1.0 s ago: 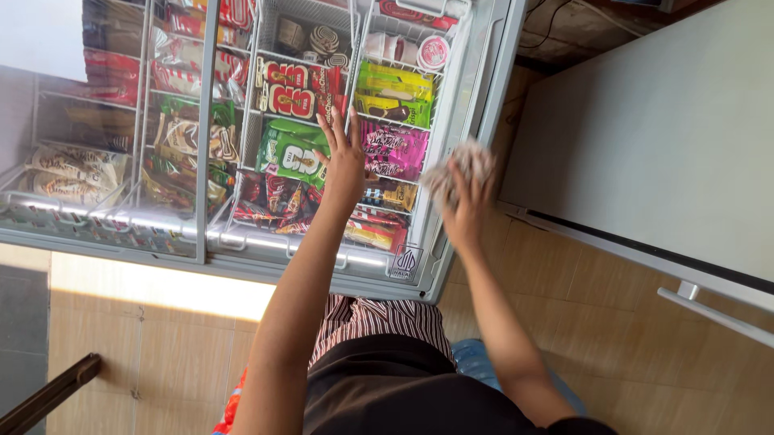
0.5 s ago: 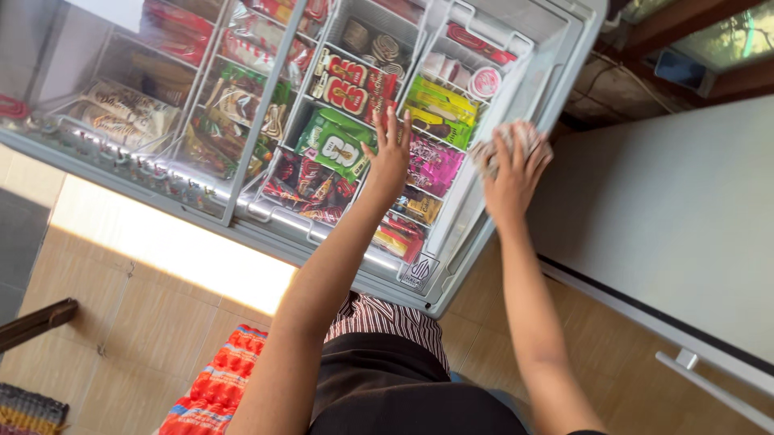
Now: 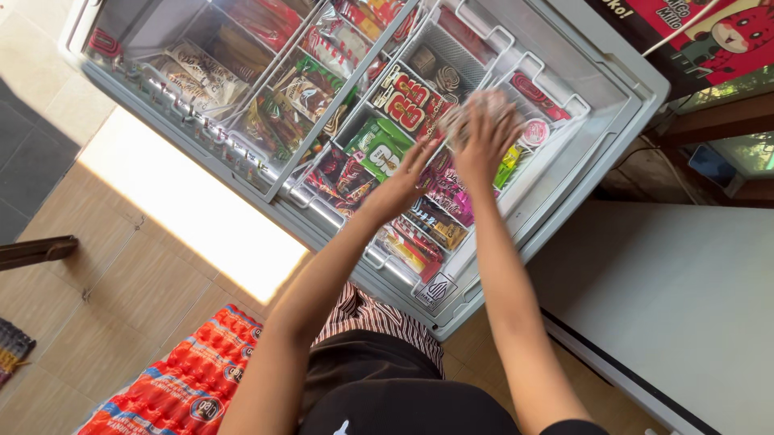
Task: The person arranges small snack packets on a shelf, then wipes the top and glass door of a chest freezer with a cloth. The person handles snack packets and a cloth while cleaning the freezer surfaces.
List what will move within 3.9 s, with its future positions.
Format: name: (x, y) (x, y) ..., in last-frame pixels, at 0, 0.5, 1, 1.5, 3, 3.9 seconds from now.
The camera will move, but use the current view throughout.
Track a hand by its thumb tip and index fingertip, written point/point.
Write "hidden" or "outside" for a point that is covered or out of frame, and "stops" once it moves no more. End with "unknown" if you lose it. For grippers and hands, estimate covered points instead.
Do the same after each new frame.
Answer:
checkered cleaning cloth: (480, 118) (514, 130) (371, 210) (502, 118) outside outside
left hand: (430, 195)/(435, 140) (271, 211)/(259, 183) (303, 199)/(289, 165) (260, 195)/(251, 158) outside outside
right hand: (453, 127)/(476, 97) (490, 147)/(500, 113) (360, 228)/(347, 202) (475, 118)/(508, 94) outside outside

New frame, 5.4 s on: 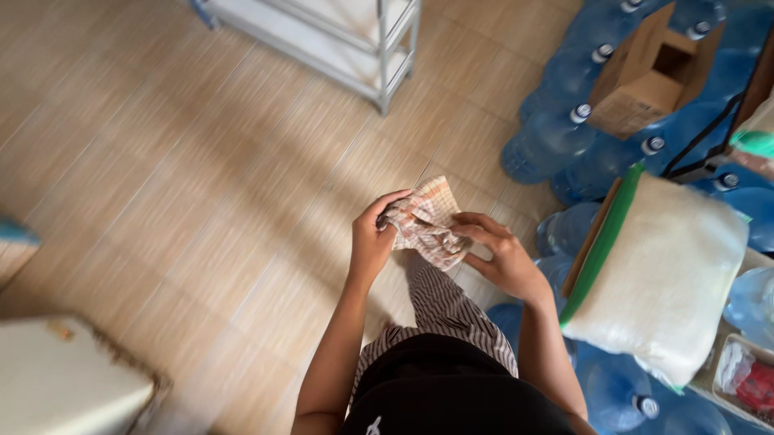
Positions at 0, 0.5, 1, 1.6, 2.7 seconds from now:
checkered cleaning cloth: (426, 224) (467, 32) outside outside outside
left hand: (392, 224)/(407, 192) (444, 37)/(462, 11) outside outside outside
right hand: (457, 260)/(449, 228) (485, 46)/outside outside outside outside

